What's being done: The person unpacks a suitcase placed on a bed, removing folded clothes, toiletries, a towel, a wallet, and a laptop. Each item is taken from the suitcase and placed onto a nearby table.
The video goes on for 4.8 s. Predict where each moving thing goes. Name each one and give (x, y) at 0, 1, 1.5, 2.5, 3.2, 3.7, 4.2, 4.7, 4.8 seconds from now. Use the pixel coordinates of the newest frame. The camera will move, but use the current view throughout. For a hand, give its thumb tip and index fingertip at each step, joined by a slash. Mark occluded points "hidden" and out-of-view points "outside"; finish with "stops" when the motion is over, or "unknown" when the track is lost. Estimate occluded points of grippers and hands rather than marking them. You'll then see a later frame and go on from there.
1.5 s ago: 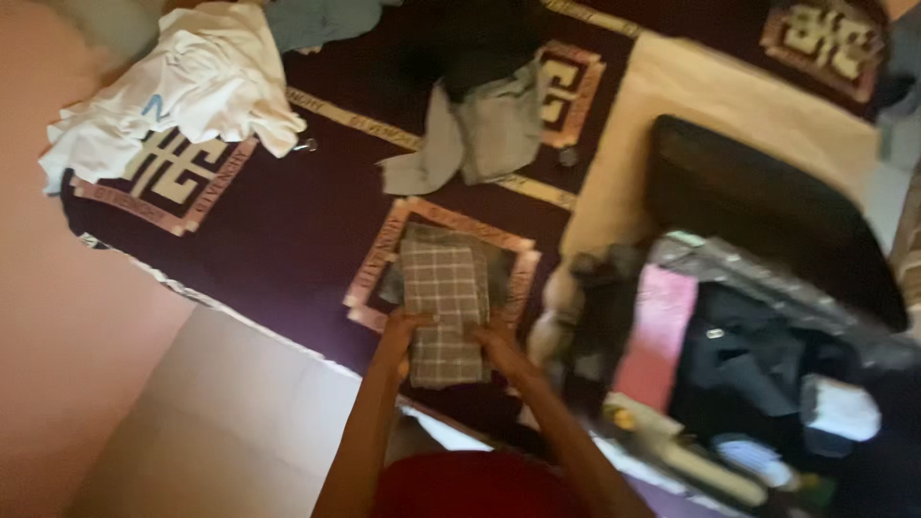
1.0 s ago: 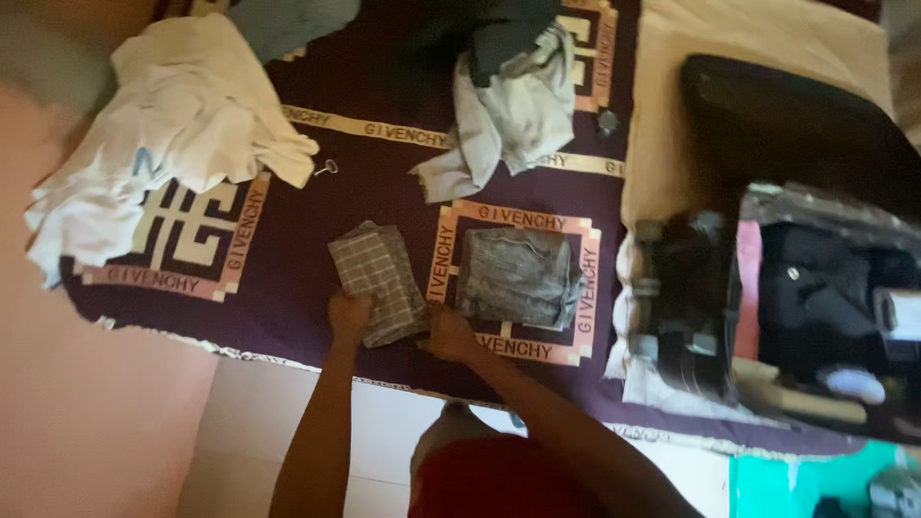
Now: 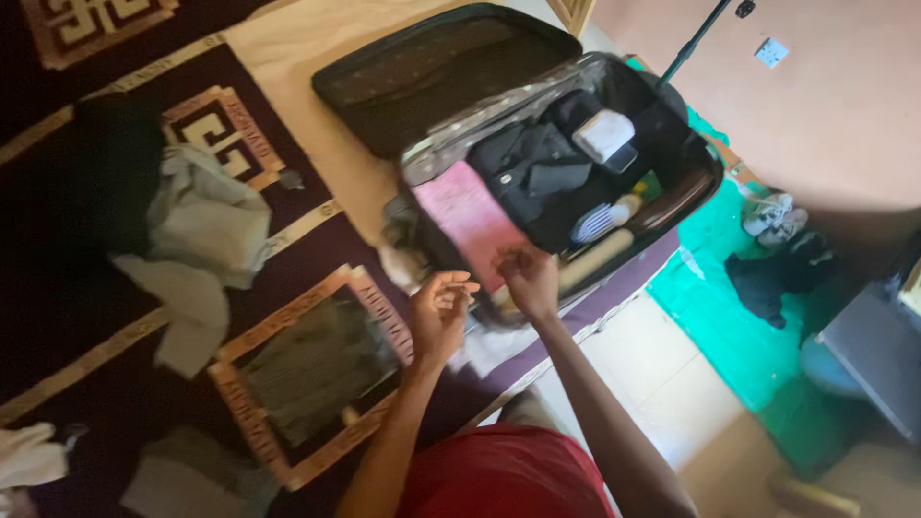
folded black jeans: (530, 167) (525, 171) (481, 199) (398, 342) (344, 379) (365, 379) (562, 387) (913, 517) outside
left hand: (465, 290)/(466, 274) (497, 286)/(495, 279) (487, 229)/(496, 222) (354, 380)/(372, 368) (332, 426)/(333, 379) (329, 374)/(343, 367) (513, 372)/(505, 357) (798, 448)/(800, 438) (822, 462)/(826, 455)
right hand: (505, 264)/(500, 247) (498, 198)/(503, 166) (502, 246)/(489, 200) (453, 331)/(441, 304) (397, 356)/(405, 322) (400, 363)/(408, 335) (587, 417)/(589, 382) outside/(859, 508) outside

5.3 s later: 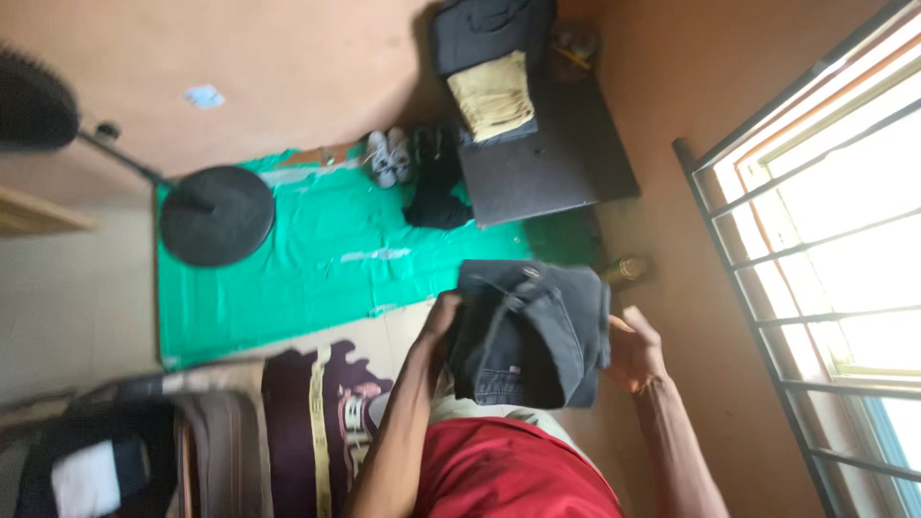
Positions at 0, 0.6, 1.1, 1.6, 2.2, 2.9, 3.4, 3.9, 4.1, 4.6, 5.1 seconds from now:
folded black jeans: (527, 332) (586, 130) (595, 90) (577, 106) (572, 101) (559, 81) (559, 81) hidden hidden hidden hidden
small blue-and-white patterned brush: outside outside outside outside outside outside outside outside outside outside (234, 481)
small white bottle with orange label: (154, 474) (154, 474) (154, 474) (154, 474) (154, 474) (154, 474) (154, 474) (154, 474) (154, 474) (246, 437) (253, 425)
left hand: (471, 295)/(486, 297) (527, 142)/(535, 151) (567, 126)/(563, 128) (559, 120)/(545, 122) (556, 123)/(548, 122) (535, 173)/(528, 173) (457, 346)/(443, 340) outside outside (274, 512)/(262, 508) (266, 461)/(261, 476)
right hand: (613, 317)/(580, 301) (595, 182)/(591, 182) (593, 138)/(589, 141) (575, 142)/(573, 148) (578, 140)/(575, 147) (550, 161)/(541, 165) (461, 311)/(447, 320) (390, 517)/outside (353, 517)/outside (264, 425)/(241, 425) (286, 412)/(266, 408)

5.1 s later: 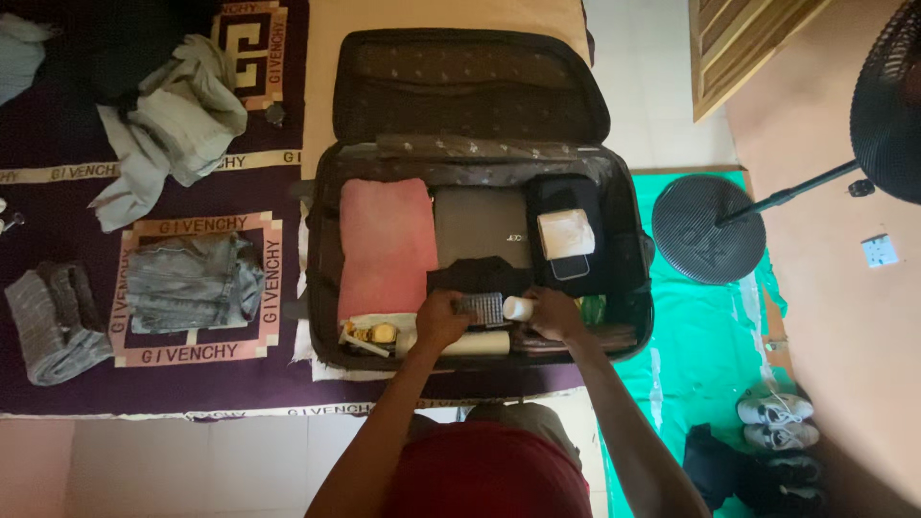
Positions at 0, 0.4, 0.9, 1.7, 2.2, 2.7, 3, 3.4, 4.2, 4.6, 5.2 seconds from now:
small blue-and-white patterned brush: (481, 308) (433, 262) (270, 269) (276, 302) stops
small white bottle with orange label: (524, 308) (510, 255) (309, 246) (293, 263) stops
tall white lotion bottle: (472, 344) (472, 344) (472, 344) (472, 344) (416, 338) (429, 316) (397, 310) (436, 309) outside outside outside
dark sunglasses: hidden hidden hidden hidden hidden (424, 270) (454, 283) (471, 316) outside outside outside
left hand: (479, 313)/(463, 301) (429, 270)/(425, 277) (267, 275)/(265, 282) (361, 285)/(365, 275) (412, 341)/(410, 324) (415, 279)/(415, 274) (370, 253)/(393, 256) (420, 239)/(446, 252) outside outside outside
right hand: (522, 326)/(528, 301) (498, 260)/(500, 260) (289, 266)/(297, 231) (468, 303)/(452, 290) (440, 352)/(431, 321) (434, 272)/(439, 262) (481, 263)/(478, 250) (481, 314)/(484, 294) outside outside outside

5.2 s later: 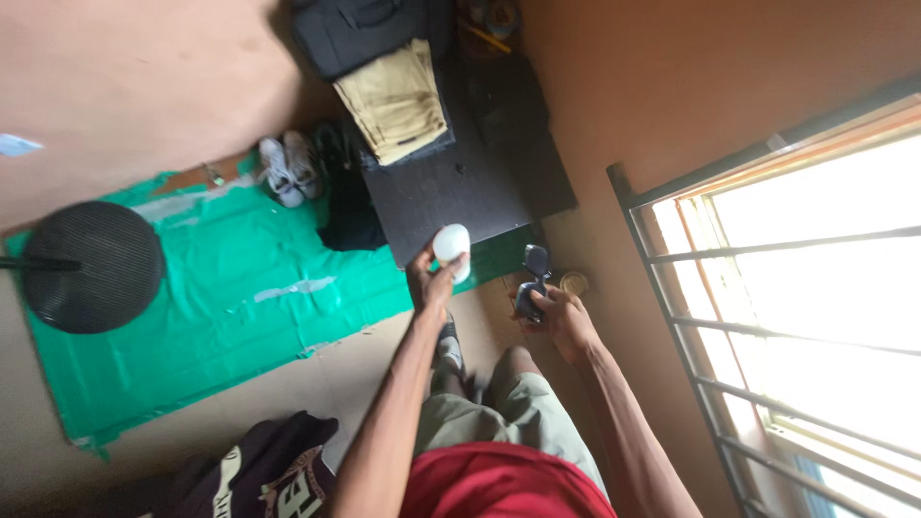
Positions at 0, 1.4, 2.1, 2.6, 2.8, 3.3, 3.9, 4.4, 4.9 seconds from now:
tall white lotion bottle: (452, 250) (462, 60) stops
dark sunglasses: (532, 282) (481, 179) (485, 117) stops
left hand: (468, 256)/(449, 230) (477, 116)/(450, 114) (432, 305)/(424, 302) outside outside outside outside outside outside
right hand: (536, 291)/(523, 287) (487, 179)/(496, 168) (430, 283)/(417, 281) outside outside outside outside outside outside

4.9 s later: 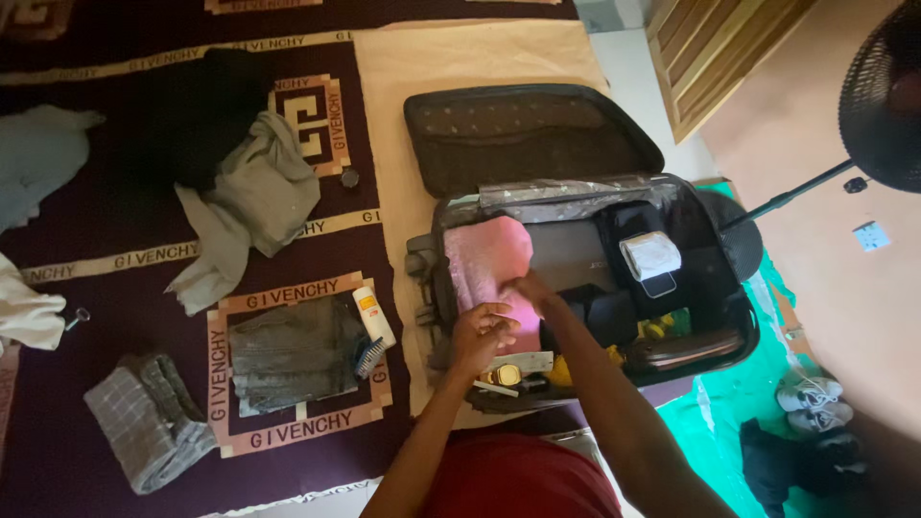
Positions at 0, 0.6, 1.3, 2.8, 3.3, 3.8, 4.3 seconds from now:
folded pink towel: (492, 276) (570, 251) (698, 420) outside outside outside outside
left hand: (508, 323)/(508, 311) (500, 297)/(495, 287) (654, 370)/(659, 349) outside outside outside outside
right hand: (502, 290)/(502, 289) (590, 249)/(587, 233) (715, 387)/(696, 366) outside outside outside outside

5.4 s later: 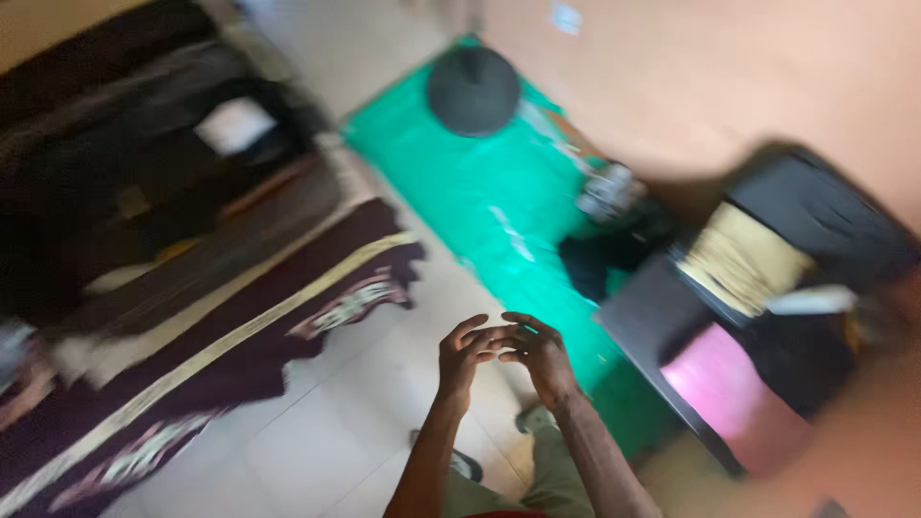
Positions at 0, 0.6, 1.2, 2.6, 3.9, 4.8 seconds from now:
folded plain black garment: hidden (238, 215) (238, 215) (114, 181) (176, 225) (204, 245)
left hand: (486, 334)/(486, 320) (216, 374)/(224, 355) (164, 261)/(170, 252) (89, 209)/(153, 206) (94, 235)/(134, 252) (128, 225)/(146, 234)
right hand: (517, 334)/(504, 318) (228, 347)/(225, 339) (226, 212)/(219, 194) (127, 216)/(138, 165) (197, 192)/(213, 195) (273, 223)/(263, 219)

